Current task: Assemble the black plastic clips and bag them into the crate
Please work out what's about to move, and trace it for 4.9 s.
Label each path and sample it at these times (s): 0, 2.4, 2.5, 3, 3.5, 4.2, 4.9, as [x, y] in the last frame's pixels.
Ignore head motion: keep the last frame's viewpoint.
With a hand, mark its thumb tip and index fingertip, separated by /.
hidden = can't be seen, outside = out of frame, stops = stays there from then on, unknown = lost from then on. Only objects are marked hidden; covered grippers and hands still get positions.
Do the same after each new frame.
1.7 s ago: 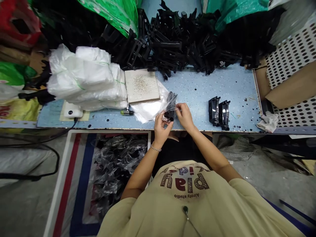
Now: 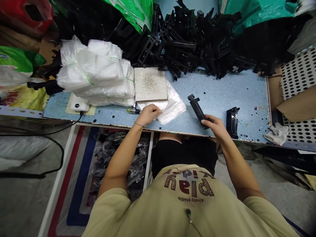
black plastic clip: [232, 122] [216, 120] [213, 118] [181, 111] [195, 110] [183, 123] [181, 117]
small clear plastic bag: hidden [171, 118] [172, 119] [171, 117] [175, 117] [174, 116] [182, 115]
left hand: [161, 112]/[159, 114] [157, 135]/[156, 132] [171, 129]/[169, 128] [175, 117]/[171, 118] [164, 119]/[171, 117] [177, 129]/[186, 120] [184, 140]/[193, 130]
right hand: [200, 121]/[200, 118] [223, 124]/[221, 116] [218, 126]/[218, 119] [185, 121]/[182, 122] [199, 121]/[195, 121] [191, 125]/[185, 131] [183, 139]/[182, 131]

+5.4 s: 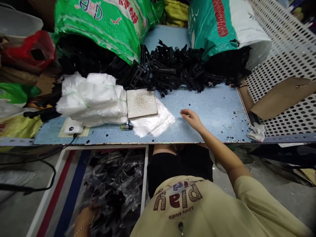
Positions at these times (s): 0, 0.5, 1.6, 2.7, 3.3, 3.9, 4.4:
black plastic clip: hidden [188, 75] [187, 107] [197, 118] [206, 109] stops
black plastic clip: hidden hidden hidden [202, 82] [190, 100] [187, 104] [186, 115]
right hand: [182, 114]/[180, 111] [187, 84]/[187, 88] [185, 129]/[188, 131] [197, 91]/[198, 93] [199, 107]/[197, 115] [192, 110]/[194, 116] [201, 90]/[195, 91]

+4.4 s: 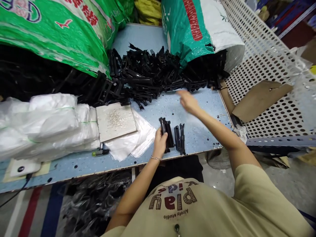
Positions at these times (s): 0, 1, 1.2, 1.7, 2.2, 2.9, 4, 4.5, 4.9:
black plastic clip: [166, 134] [173, 138] stops
black plastic clip: hidden [168, 131] [164, 133] [160, 134] [159, 135] [167, 142] [175, 141] stops
black plastic clip: hidden hidden hidden hidden hidden [188, 103] [162, 129] [153, 138] [162, 140]
black plastic clip: hidden hidden hidden hidden hidden [173, 94] [173, 94] [173, 94] [172, 104]
left hand: [167, 132]/[163, 125] [175, 133]/[163, 120] [170, 133]/[161, 122] [162, 125]/[159, 123] [158, 127]/[157, 125] [168, 128]/[164, 119] [168, 136]/[165, 128] [153, 136]/[153, 130] [161, 138]/[158, 130]
right hand: [182, 99]/[177, 100] [173, 120]/[177, 130] [171, 124]/[174, 134] [165, 152]/[171, 149] [177, 101]/[177, 103] [191, 110]/[191, 115] [170, 145]/[175, 148] [169, 112]/[169, 114] [176, 110]/[173, 109]

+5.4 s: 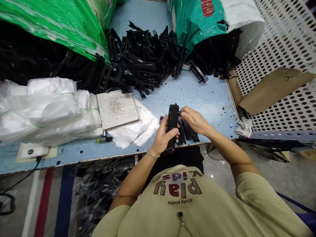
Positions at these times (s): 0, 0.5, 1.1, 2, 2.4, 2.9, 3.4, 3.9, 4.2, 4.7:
black plastic clip: [193, 133] [193, 133] [199, 118] [205, 118] stops
black plastic clip: [185, 132] [185, 132] [190, 125] [196, 124] stops
black plastic clip: [172, 126] [158, 130] [166, 132] [152, 136] [142, 132] [136, 122] [138, 121] [147, 134] [144, 145] [140, 142]
small clear plastic bag: hidden hidden hidden [140, 132] [139, 134] [136, 134] [136, 136] [140, 134] [137, 133] [141, 132]
left hand: [176, 128]/[173, 116] [161, 123]/[165, 124] [165, 126]/[168, 126] [130, 130]/[130, 133] [134, 132]/[132, 134] [128, 125]/[129, 124] [127, 143]/[129, 135] [134, 132]/[132, 135] [124, 133]/[131, 131] [128, 138]/[136, 127]
right hand: [181, 114]/[182, 120] [166, 146]/[173, 144] [191, 130]/[187, 121] [163, 146]/[161, 144] [152, 139]/[149, 141] [145, 130]/[142, 131] [146, 127]/[144, 129] [157, 138]/[151, 144] [154, 145]/[149, 152] [151, 137]/[145, 148]

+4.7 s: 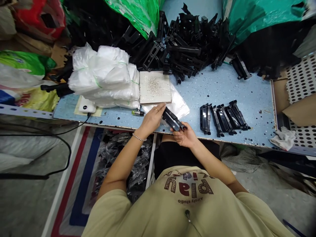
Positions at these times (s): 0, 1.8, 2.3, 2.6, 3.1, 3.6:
black plastic clip: [205, 118] [205, 118] [205, 118] [205, 118] [205, 118] [205, 112]
small clear plastic bag: hidden [174, 113] [186, 102] [189, 111] [190, 110] [188, 116]
right hand: [180, 120]/[173, 128] [182, 118]/[181, 105] [198, 97]/[198, 93] [190, 117]/[190, 115] [193, 112]/[195, 104] [200, 122]/[208, 113]

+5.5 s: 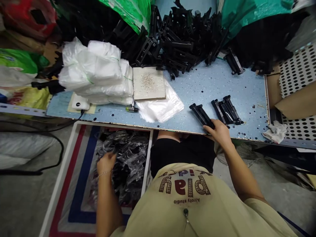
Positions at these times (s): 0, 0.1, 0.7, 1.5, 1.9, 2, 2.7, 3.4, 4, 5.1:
black plastic clip: [221, 113] [221, 113] [221, 113] [221, 113] [221, 113] [221, 113] [207, 112] [179, 112] [184, 114] [181, 113]
black plastic clip: [202, 117] [202, 116] [174, 119] [169, 112] [156, 132] hidden hidden hidden hidden hidden
small clear plastic bag: [167, 107] [167, 107] [161, 112] [168, 110] [157, 131] hidden hidden hidden hidden hidden
small clear plastic bag: hidden hidden hidden hidden [167, 119] [167, 119] [167, 118] [168, 120] [174, 122] [182, 112]
right hand: [204, 125]/[207, 121] [201, 125]/[204, 123] [182, 124]/[175, 131] [174, 118]/[174, 123] [182, 136]/[177, 126] [207, 120]/[208, 112] [207, 123]/[207, 119] [184, 123]/[179, 123] [190, 125]/[186, 125] [180, 130]/[181, 126]

